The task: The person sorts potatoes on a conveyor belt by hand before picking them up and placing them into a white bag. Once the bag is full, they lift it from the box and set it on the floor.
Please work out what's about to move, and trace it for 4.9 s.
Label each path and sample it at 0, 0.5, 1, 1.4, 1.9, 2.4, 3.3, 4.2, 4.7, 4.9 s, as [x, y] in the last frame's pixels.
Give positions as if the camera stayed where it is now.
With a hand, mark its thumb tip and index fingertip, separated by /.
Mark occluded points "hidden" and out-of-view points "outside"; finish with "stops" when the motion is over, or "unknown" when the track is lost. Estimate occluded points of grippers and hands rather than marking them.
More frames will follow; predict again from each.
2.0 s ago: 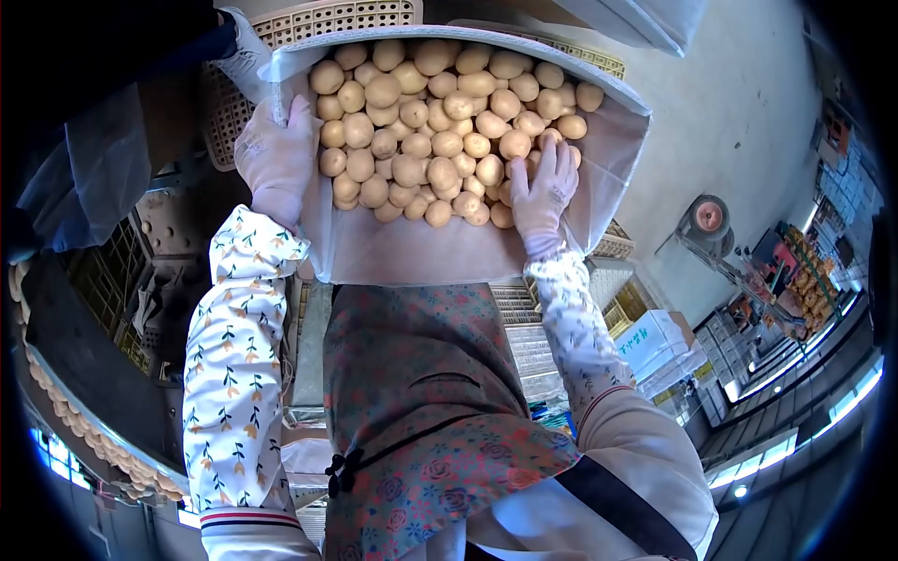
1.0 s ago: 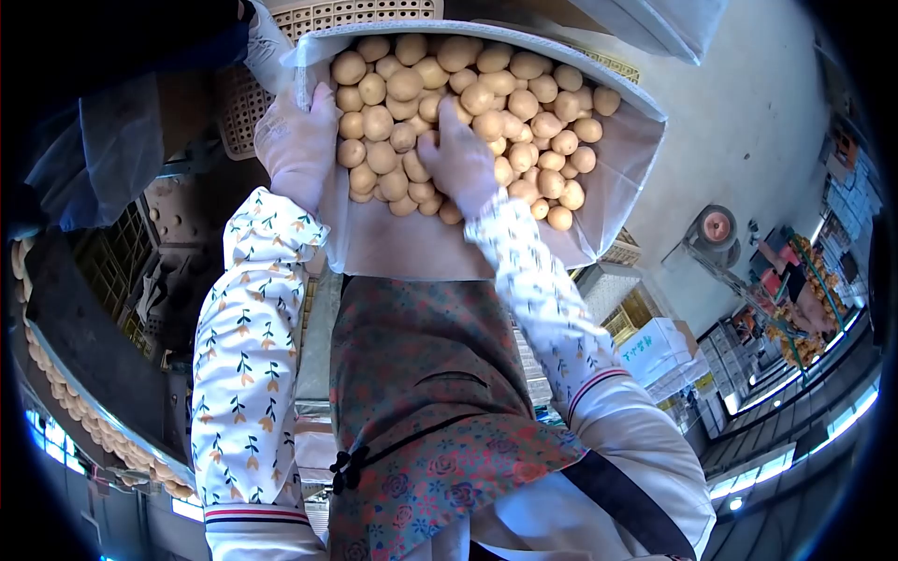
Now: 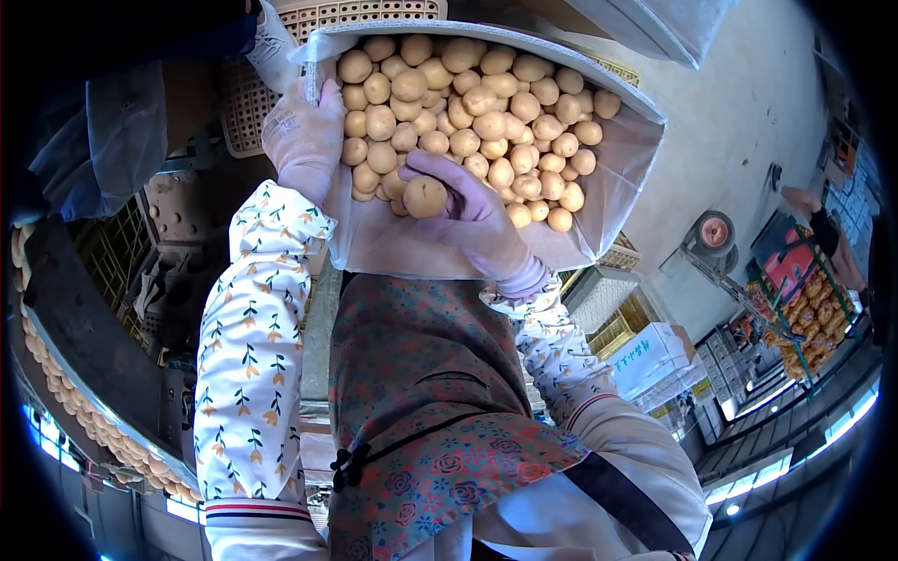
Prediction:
cardboard box of potatoes lined with a white bag: [471, 144] [472, 144] [477, 148] [476, 148] [471, 147] [470, 148] [481, 142] [479, 135] [480, 132] [493, 79]
left hand: [333, 79]/[314, 92] [334, 81]/[315, 92] [332, 83]/[313, 91] [331, 81]/[310, 92] [334, 81]/[315, 91] [331, 81]/[308, 86] [332, 80]/[303, 90] [366, 236]/[346, 230] [344, 223]/[359, 231] [331, 184]/[341, 208]
right hand: [422, 232]/[413, 163] [421, 221]/[408, 187] [447, 143]/[489, 118] [532, 128]/[550, 113] [525, 102]/[566, 82] [479, 199]/[491, 169] [606, 209]/[652, 197] [590, 219]/[602, 214] [578, 242]/[571, 251] [616, 213]/[603, 226]

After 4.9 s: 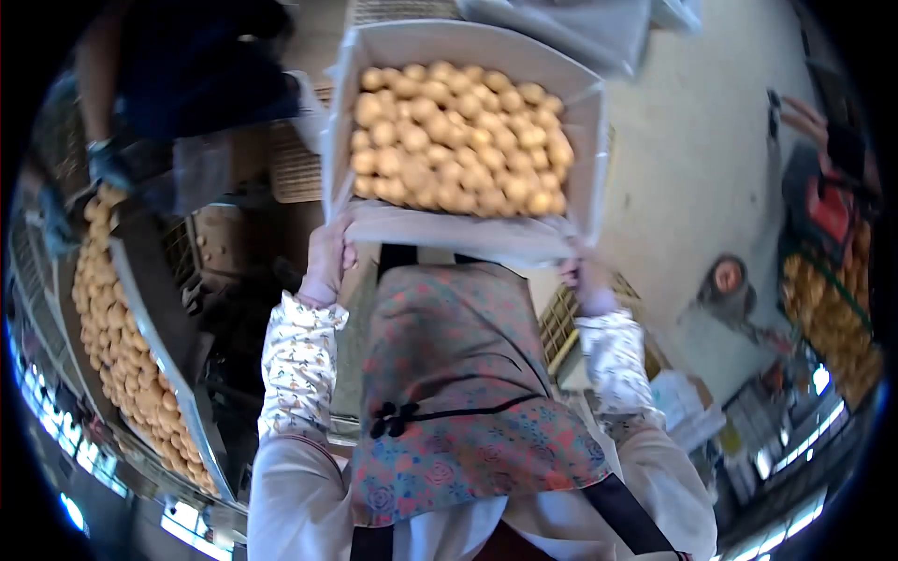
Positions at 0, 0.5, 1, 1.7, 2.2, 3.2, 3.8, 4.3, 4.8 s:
cardboard box of potatoes lined with a white bag: [463, 143] [457, 179] [452, 212] [455, 202] stops
left hand: [348, 212]/[353, 229] [343, 217]/[310, 198] [326, 200]/[338, 175] [388, 122]/[363, 112] [392, 110]/[363, 101] [389, 114]/[360, 103] stops
right hand: [571, 238]/[562, 251] [558, 241]/[577, 236] [586, 215]/[579, 202] [579, 142]/[574, 127] [581, 138]/[577, 126] [424, 181]/[435, 157] [461, 241]/[450, 216] [452, 200]/[452, 172] [402, 224]/[408, 212]

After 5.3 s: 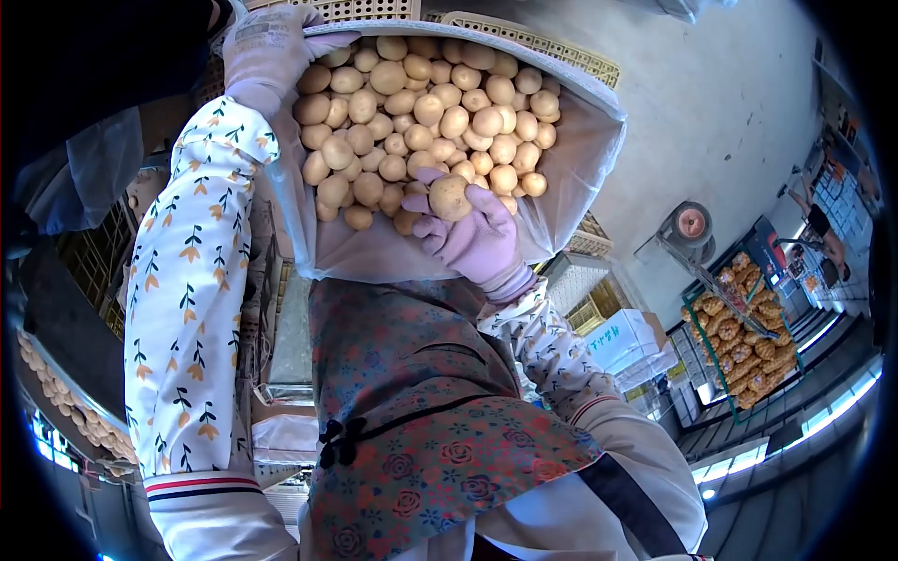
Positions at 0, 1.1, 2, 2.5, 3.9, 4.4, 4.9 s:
cardboard box of potatoes lined with a white bag: [438, 147] [442, 149] [444, 150] [445, 164] [369, 313] [369, 313] [389, 237]
large speckled potato: [449, 196] [474, 207] [500, 206] [470, 275] hidden hidden hidden
left hand: [342, 38]/[301, 26] [348, 42]/[303, 30] [347, 40]/[299, 32] [333, 56]/[297, 26] [181, 493]/[171, 496] [180, 490]/[182, 493] [205, 495]/[201, 505]
right hand: [479, 181]/[420, 171] [501, 191]/[453, 173] [541, 175]/[447, 175] [498, 244]/[443, 240] outside unknown

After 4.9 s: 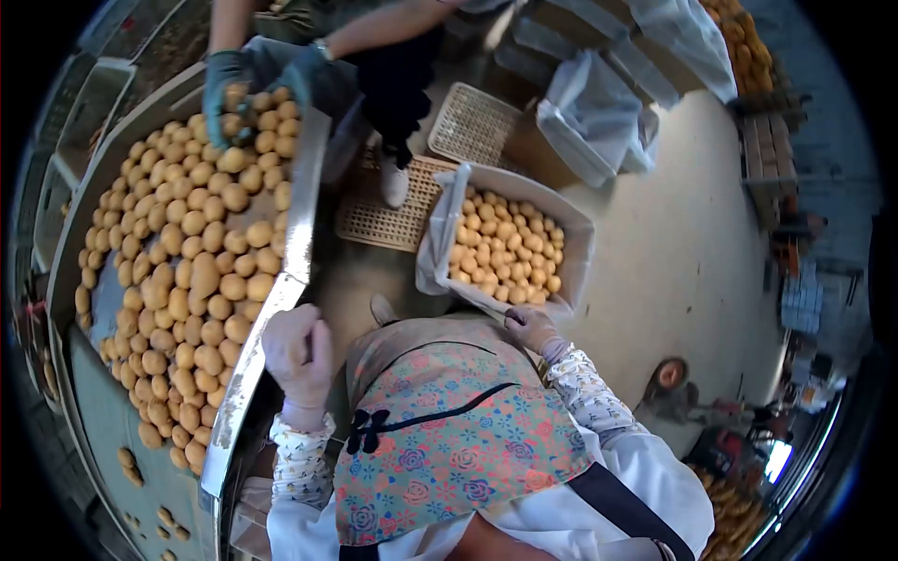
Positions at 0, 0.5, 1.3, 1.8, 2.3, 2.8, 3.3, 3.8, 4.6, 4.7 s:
cardboard box of potatoes lined with a white bag: [508, 245] [509, 249] [509, 235] [506, 245] [519, 228] stops
left hand: [321, 322]/[317, 317] [448, 288]/[440, 300] [446, 261]/[450, 272] [450, 270]/[452, 283] [478, 200]/[459, 182] [462, 172]/[450, 161] stops
right hand: [506, 320]/[509, 315] [562, 307]/[558, 322] [565, 296]/[559, 304] [561, 305]/[551, 311] [536, 237]/[540, 228] [497, 257]/[497, 241] [507, 281]/[498, 270] [512, 228]/[515, 214] [483, 251]/[482, 240] [466, 247]/[463, 235]

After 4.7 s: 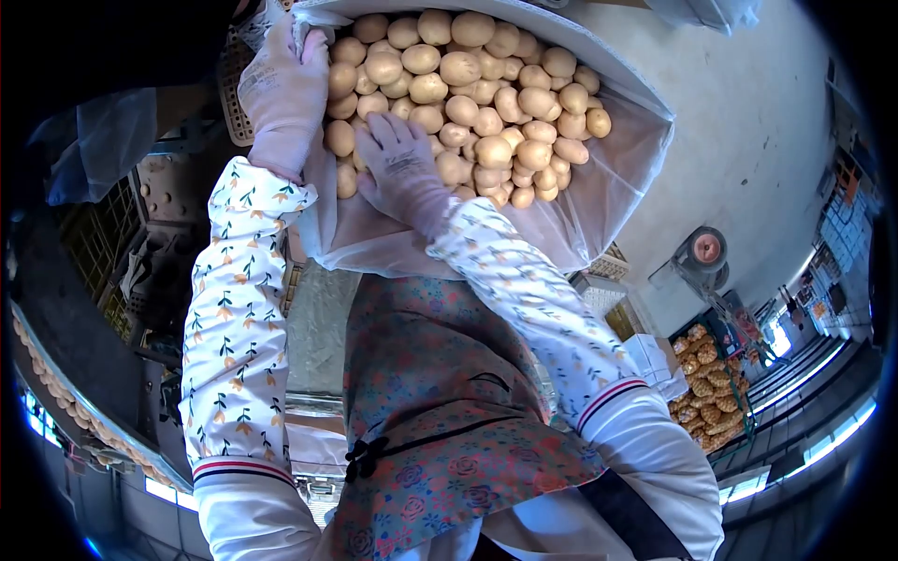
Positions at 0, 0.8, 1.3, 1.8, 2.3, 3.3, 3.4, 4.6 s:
round potato: hidden hidden hidden [450, 197] [500, 188] [519, 203] [501, 213] [517, 187]
right hand: [371, 176]/[361, 154] [437, 161]/[441, 123] [385, 182]/[377, 151] [439, 204]/[454, 195] [457, 200]/[478, 172] [472, 232]/[483, 180] [478, 253]/[484, 184] [490, 204]/[501, 166]

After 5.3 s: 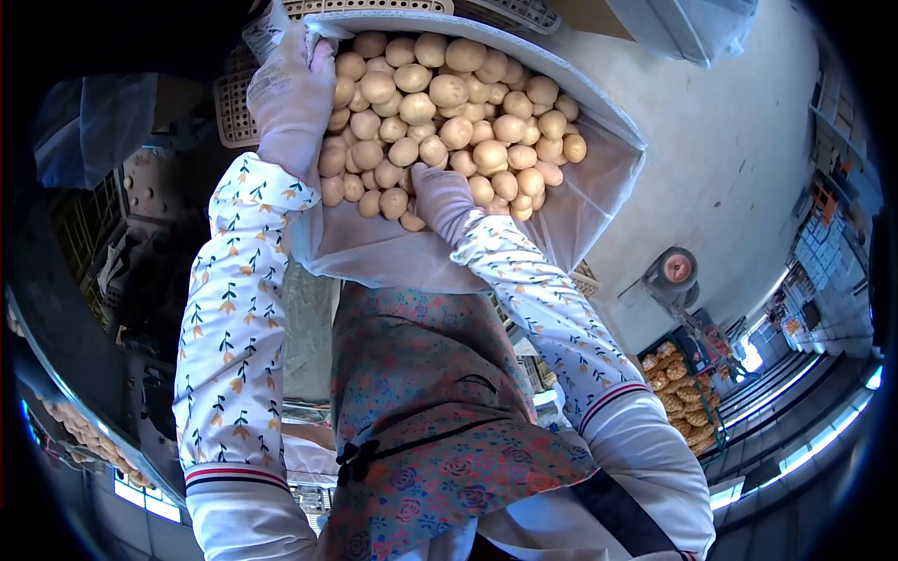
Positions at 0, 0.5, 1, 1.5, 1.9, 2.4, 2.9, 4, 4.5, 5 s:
cardboard box of potatoes lined with a white bag: [457, 149] [454, 145] [456, 147] [457, 149] [462, 149] [435, 155] stops
yellowish oval potato: hidden [414, 190] [435, 211] [458, 237] [493, 240] [341, 351] hidden hidden hidden hidden
small potato: hidden hidden hidden hidden hidden hidden hidden [49, 409] [54, 388] hidden
left hand: [328, 45]/[306, 31] [333, 43]/[307, 28] [328, 45]/[304, 28] [325, 44]/[300, 26] [323, 41]/[298, 25] [315, 171]/[303, 138] [218, 355]/[216, 345] [206, 420]/[207, 401] [174, 501]/[160, 505] [169, 498]/[157, 499]
right hand: [413, 200]/[419, 182] [426, 216]/[415, 174] [447, 242]/[433, 179] [490, 270]/[420, 213] [508, 266]/[452, 208] [340, 380]/[323, 302] unknown

